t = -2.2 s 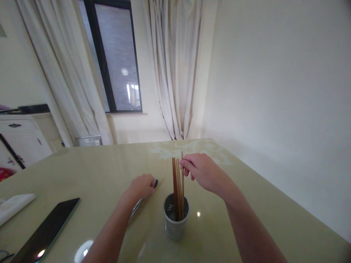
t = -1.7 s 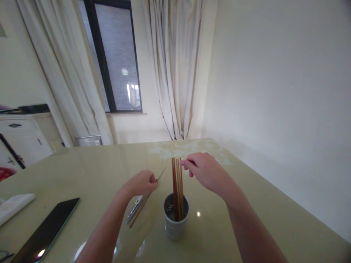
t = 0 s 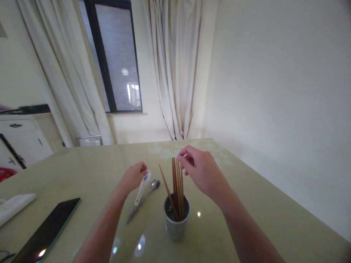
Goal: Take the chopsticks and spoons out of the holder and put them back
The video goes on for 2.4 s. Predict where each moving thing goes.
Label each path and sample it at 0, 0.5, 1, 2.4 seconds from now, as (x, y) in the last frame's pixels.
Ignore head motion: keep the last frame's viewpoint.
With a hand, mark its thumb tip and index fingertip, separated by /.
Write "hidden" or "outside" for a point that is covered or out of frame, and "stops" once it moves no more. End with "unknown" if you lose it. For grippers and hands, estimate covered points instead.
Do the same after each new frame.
white ceramic spoon: (143, 187) (169, 179) (175, 202) (176, 211)
large metal spoon: (144, 199) (144, 199) (144, 198) (178, 189)
left hand: (146, 171)/(146, 173) (169, 157)/(167, 157) (152, 178)/(152, 180) (157, 182)/(157, 181)
right hand: (179, 157)/(178, 161) (165, 162)/(167, 158) (175, 190)/(176, 192) (179, 176)/(178, 180)

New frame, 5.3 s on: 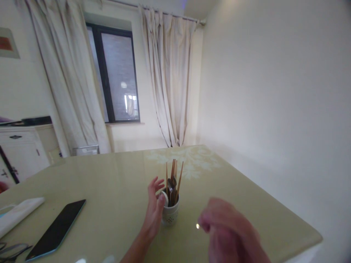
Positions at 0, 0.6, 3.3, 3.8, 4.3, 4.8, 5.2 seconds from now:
gray utensil holder: (170, 209) (176, 197) (205, 178) (205, 178) (190, 189) (168, 204) (169, 205)
left hand: (161, 193)/(157, 178) (181, 207)/(175, 187) unknown

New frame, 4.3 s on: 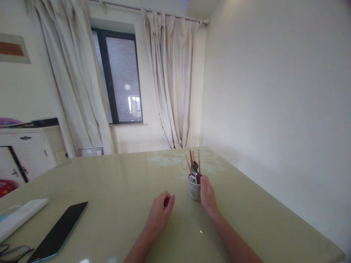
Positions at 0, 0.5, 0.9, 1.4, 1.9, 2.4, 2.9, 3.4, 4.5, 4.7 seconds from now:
gray utensil holder: (192, 194) (170, 210) stops
bundle of wooden chopsticks: (194, 168) (194, 168) (194, 168) (194, 168) (194, 168) (194, 168) (194, 168) (194, 168) (172, 191) (172, 189)
left hand: (174, 195)/(169, 206) (160, 186)/(169, 188) (162, 186)/(170, 190) (162, 186)/(170, 191) (161, 186)/(170, 191) (157, 184)/(164, 191) (155, 183)/(156, 198) (159, 182)/(160, 183) (177, 171)/(180, 176) (178, 169)/(179, 175)

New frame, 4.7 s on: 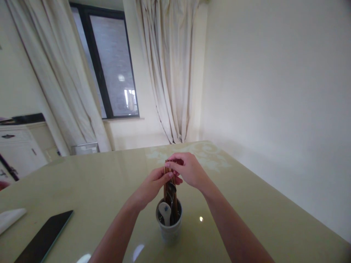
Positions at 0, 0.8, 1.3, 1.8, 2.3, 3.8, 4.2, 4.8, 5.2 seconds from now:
bundle of wooden chopsticks: (171, 192) (169, 188) (167, 185) (167, 183) (162, 176) (137, 165) (137, 165) (138, 167) (139, 168)
left hand: (177, 171)/(179, 177) (177, 167)/(178, 174) (173, 164)/(176, 172) (172, 161)/(176, 169) (161, 154)/(166, 156) (119, 148)/(125, 146) (119, 148)/(123, 145) (121, 148)/(123, 145) (121, 147)/(123, 141)
right hand: (166, 164)/(165, 167) (166, 160)/(165, 162) (166, 157)/(165, 156) (166, 156)/(166, 157) (165, 155)/(164, 156) (154, 176)/(159, 185) (153, 181)/(160, 189) (158, 185)/(164, 191) (158, 192)/(163, 197)

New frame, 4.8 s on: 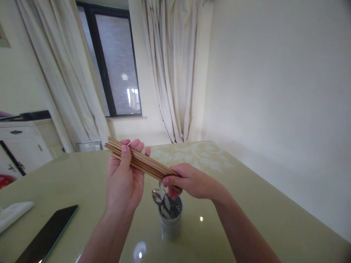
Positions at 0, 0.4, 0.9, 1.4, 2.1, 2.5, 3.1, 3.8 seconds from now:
bundle of wooden chopsticks: (143, 164) (145, 166) (146, 157) (144, 163) (135, 189) (133, 188) (133, 195) (133, 198)
left hand: (126, 145)/(128, 143) (127, 144)/(128, 139) (148, 146)/(149, 145) (153, 155)/(153, 155) (144, 188)/(141, 188) (137, 190)/(134, 189) (134, 187)/(131, 188) (130, 190)/(131, 189)
right hand: (162, 182)/(168, 189) (162, 190)/(167, 195) (158, 178)/(164, 191) (199, 148)/(175, 150) (158, 185)/(155, 179) (162, 184)/(158, 185) (163, 181)/(159, 184) (168, 178)/(163, 184)

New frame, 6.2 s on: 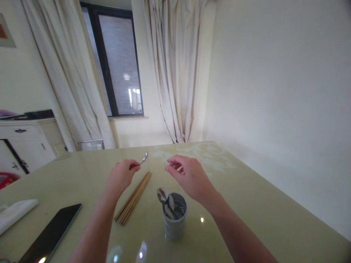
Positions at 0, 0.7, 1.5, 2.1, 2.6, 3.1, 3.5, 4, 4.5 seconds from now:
white ceramic spoon: (169, 205) (169, 205) (169, 205) (169, 205) (169, 205) (170, 205) (172, 163) (136, 176) (138, 179)
large metal spoon: (167, 204) (165, 200) (172, 191) (169, 157) (133, 187) (134, 189) stops
slender metal spoon: (137, 166) (133, 184) (137, 186) hidden hidden hidden hidden hidden hidden
left hand: (138, 167)/(139, 168) (132, 183)/(133, 183) (136, 184)/(136, 185) (169, 158)/(172, 161) (135, 175)/(136, 178) (137, 177)/(138, 181) (167, 157)/(172, 159) (134, 170)/(135, 171) (133, 177)/(135, 180)
right hand: (166, 167)/(165, 163) (150, 200)/(162, 193) (164, 185)/(166, 185) (169, 159)/(166, 148) (169, 197)/(165, 190) (172, 191)/(169, 197) (180, 158)/(181, 160) (185, 182)/(185, 185) (185, 185)/(184, 192)

